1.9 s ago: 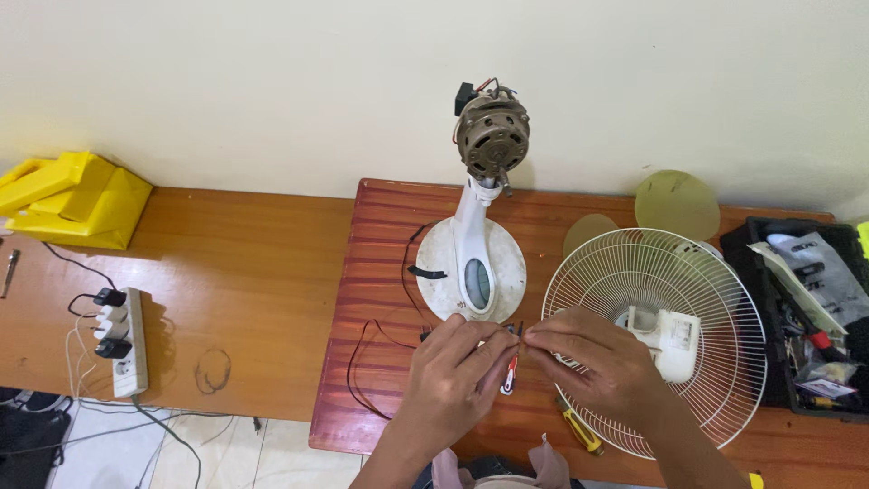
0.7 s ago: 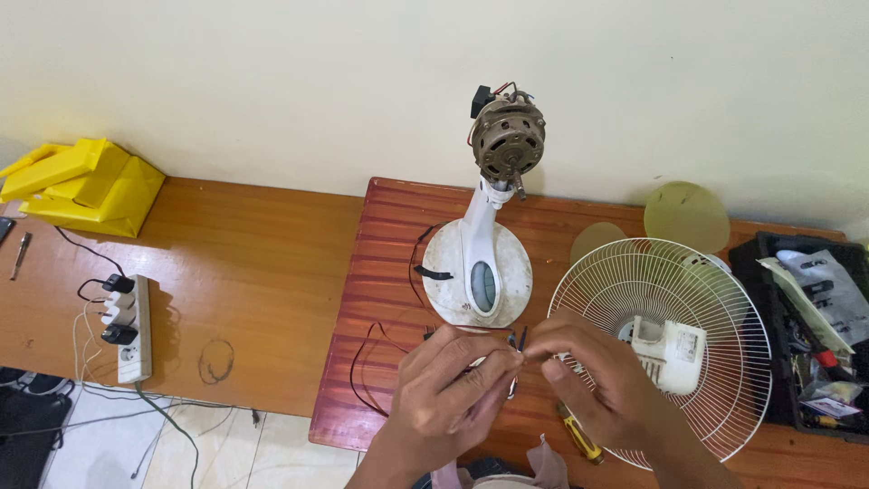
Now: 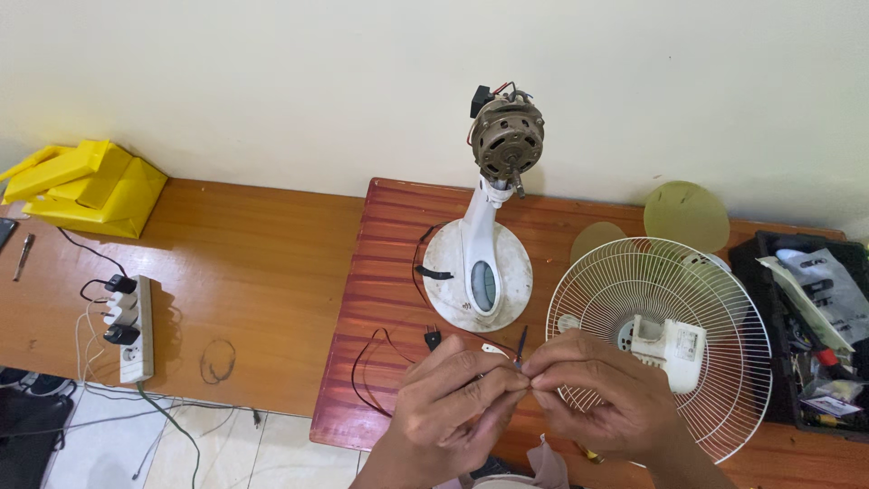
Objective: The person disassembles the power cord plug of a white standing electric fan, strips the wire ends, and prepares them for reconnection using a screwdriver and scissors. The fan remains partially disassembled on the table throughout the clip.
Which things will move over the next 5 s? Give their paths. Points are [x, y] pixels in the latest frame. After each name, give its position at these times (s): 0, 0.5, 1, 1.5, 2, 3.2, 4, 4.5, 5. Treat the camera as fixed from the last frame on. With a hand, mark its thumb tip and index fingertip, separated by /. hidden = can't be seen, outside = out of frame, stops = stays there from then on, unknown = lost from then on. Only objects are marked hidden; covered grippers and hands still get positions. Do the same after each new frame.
red and black power cord: [527, 383] [531, 389] [521, 372] [518, 360] [521, 356] [514, 349] [531, 297] [540, 295] [563, 304]
left hand: [518, 392]/[521, 375] [522, 398]/[523, 384] [515, 387]/[515, 373] [509, 375]/[511, 356] [512, 369]/[511, 355] [509, 362]/[510, 346] [524, 304]/[527, 292] [532, 301]/[536, 291] [555, 309]/[560, 298]
right hand: [530, 393]/[541, 376] [537, 395]/[548, 381] [551, 366]/[551, 351] [525, 386]/[533, 351] [531, 374]/[537, 363] [526, 386]/[521, 346] [545, 293]/[538, 305] [547, 307]/[549, 288] [580, 294]/[566, 306]

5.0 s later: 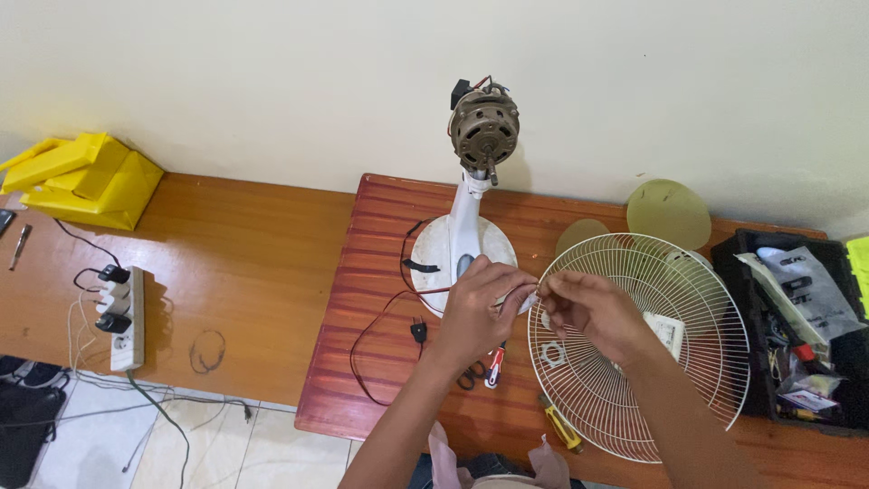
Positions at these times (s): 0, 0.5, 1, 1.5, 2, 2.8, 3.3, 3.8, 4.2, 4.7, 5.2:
red and black power cord: [538, 288] [570, 293] [580, 300] [572, 308] [553, 320] [545, 327] [538, 321] [533, 324] [532, 343] [550, 361] [526, 357]
white inline switch body with brass terminals: hidden [563, 321] [547, 333] [541, 339] [534, 347] [523, 354] [518, 349] [539, 332] [535, 314] [540, 323] [534, 340]
left hand: [528, 291]/[532, 280] [560, 301]/[565, 288] [576, 314]/[573, 301] [565, 323]/[563, 305] [542, 327]/[545, 318] [531, 336]/[538, 328] [525, 331]/[533, 323] [512, 335]/[520, 311] [506, 355]/[511, 328] [532, 381]/[522, 357] [520, 363]/[488, 353]
right hand: [556, 280]/[544, 292] [575, 304]/[577, 285] [593, 312]/[594, 292] [574, 306]/[583, 298] [573, 324]/[562, 303] [558, 343]/[554, 324] [543, 334]/[547, 317] [526, 354]/[532, 311] [535, 349]/[556, 308] [542, 360]/[560, 314] [551, 363]/[561, 339]

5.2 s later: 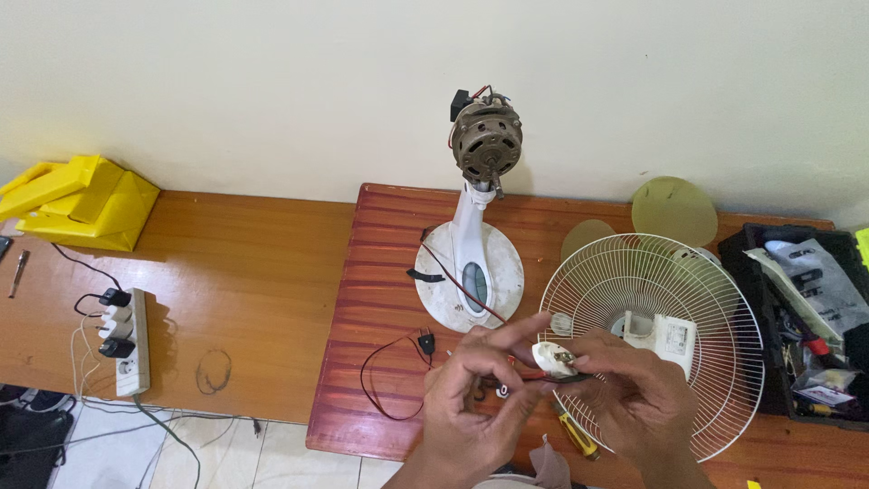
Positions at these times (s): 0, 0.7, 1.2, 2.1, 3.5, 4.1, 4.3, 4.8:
red and black power cord: [550, 379] [460, 329] [471, 352] [461, 388] [449, 378] stops
white inline switch body with brass terminals: [555, 359] [457, 307] [475, 321] [470, 347] [470, 344] [468, 335] stops
screwdriver with American flag handle: [506, 378] [506, 378] [512, 358] [599, 375] [579, 363] [580, 370] [584, 362] [587, 360]
left hand: [545, 386]/[513, 379] [457, 331]/[446, 316] [470, 350]/[455, 329] [471, 370]/[446, 348] [446, 371]/[449, 337] [451, 364]/[452, 326] stops
right hand: [574, 382]/[583, 358] [531, 325]/[528, 311] [499, 371]/[490, 340] [633, 376]/[641, 353] [618, 393]/[626, 361] [614, 387]/[643, 347] [630, 377]/[654, 309] [645, 369]/[666, 311]

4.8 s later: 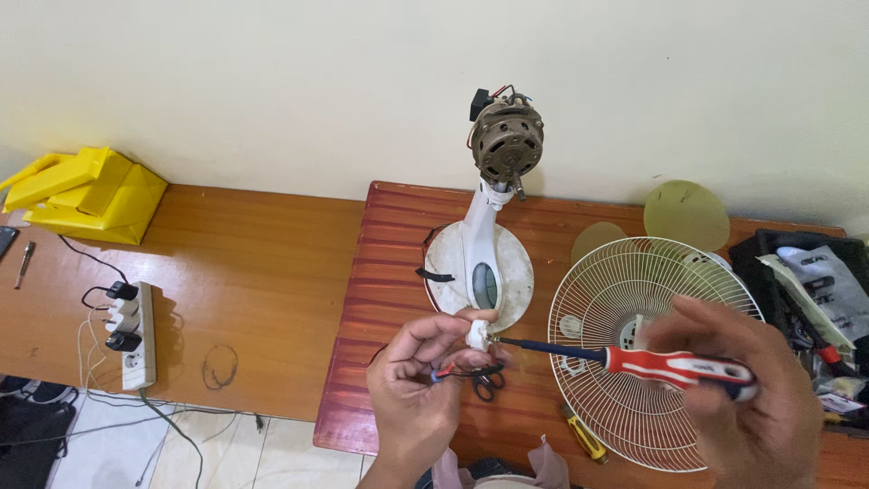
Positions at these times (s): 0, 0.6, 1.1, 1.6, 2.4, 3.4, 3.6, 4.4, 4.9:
red and black power cord: [464, 372] [461, 371] [460, 370] [463, 370] [462, 371] [476, 369] [475, 368] [480, 375] [491, 383]
white inline switch body with brass terminals: [478, 334] [475, 333] [474, 333] [475, 331] [475, 327] [490, 329] [488, 329] [474, 314] [494, 322]
screwdriver with American flag handle: [622, 361] [610, 357] [615, 348] [610, 340] [609, 342] [573, 359] [568, 360] [588, 366] [572, 353]
left hand: [462, 365]/[462, 327] [457, 366]/[457, 328] [455, 370]/[458, 327] [459, 366]/[457, 328] [458, 362]/[458, 323] [478, 358]/[470, 321] [476, 359]/[467, 318] [490, 363]/[479, 330] [497, 372]/[495, 345]
right hand: [661, 370]/[683, 312] [651, 356]/[661, 298] [647, 357]/[679, 295] [631, 360]/[673, 283] [623, 368]/[634, 315] [514, 362]/[508, 343] [514, 361]/[507, 343] [528, 346]/[525, 328] [517, 344]/[517, 315]

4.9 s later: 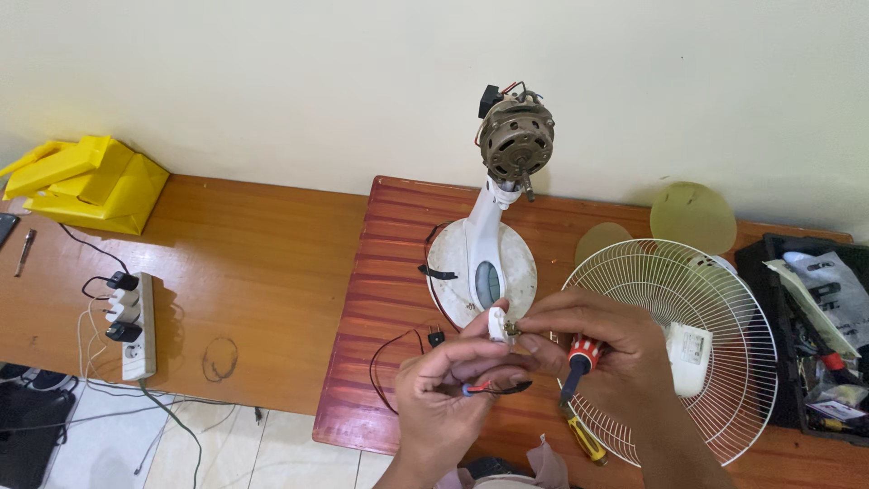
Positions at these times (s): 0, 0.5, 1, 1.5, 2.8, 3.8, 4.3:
red and black power cord: [496, 388] [496, 389] [496, 388] [492, 388] [466, 343] [480, 349] [488, 346]
white inline switch body with brass terminals: [500, 326] [501, 328] [501, 327] [509, 333] [475, 317] [427, 298] [400, 287]
screwdriver with American flag handle: [580, 360] [576, 357] [574, 371] [587, 356] [504, 356] stops
left hand: [501, 377]/[500, 350] [499, 379]/[503, 352] [500, 382]/[505, 353] [502, 381]/[504, 348] [472, 342]/[474, 313] [471, 352]/[471, 304] [509, 349]/[504, 338]
right hand: [523, 349]/[524, 320] [525, 347]/[524, 327] [525, 351]/[525, 322] [534, 345]/[531, 321] [504, 362]/[513, 366] [511, 353]/[502, 336] [518, 345]/[514, 335]

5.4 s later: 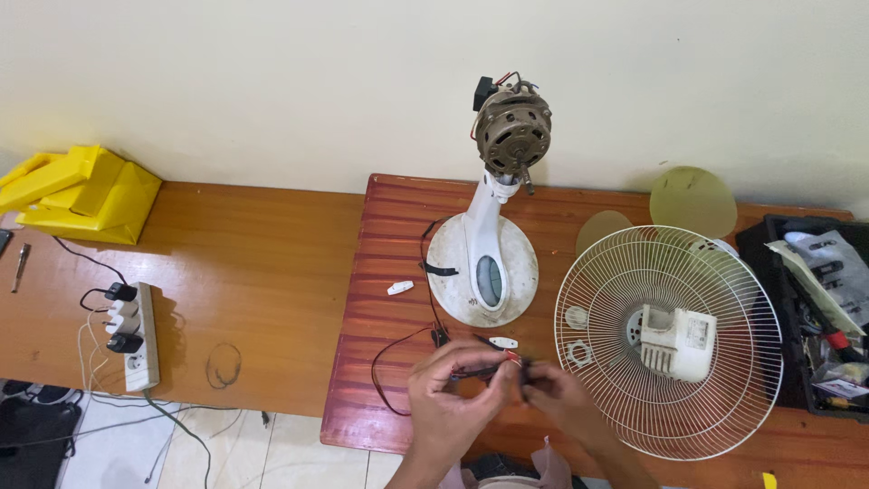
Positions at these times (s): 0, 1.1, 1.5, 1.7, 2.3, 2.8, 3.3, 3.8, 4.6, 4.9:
red and black power cord: [486, 369] [510, 405] [514, 418] [515, 420] [514, 426] [514, 431] [514, 438] [514, 439] [517, 426] [519, 430]
black-handled scissors: [527, 379] [557, 397] [557, 399] [557, 399] [563, 399] [566, 404] [570, 406] [570, 406] [558, 399] [562, 402]
left hand: [507, 368]/[501, 355] [534, 381]/[519, 365] [531, 387]/[524, 375] [523, 390]/[524, 374] [517, 399]/[522, 381] [542, 403]/[530, 389] [549, 421]/[536, 397] [554, 422]/[539, 400] [522, 398]/[526, 380] [522, 407]/[529, 381]
right hand: [522, 390]/[517, 376] [566, 432]/[582, 404] [566, 441]/[587, 404] [566, 440]/[588, 401] [574, 437]/[589, 394] [577, 444]/[589, 395] [582, 445]/[596, 393] [578, 442]/[597, 386] [560, 445]/[587, 404] [574, 442]/[591, 398]

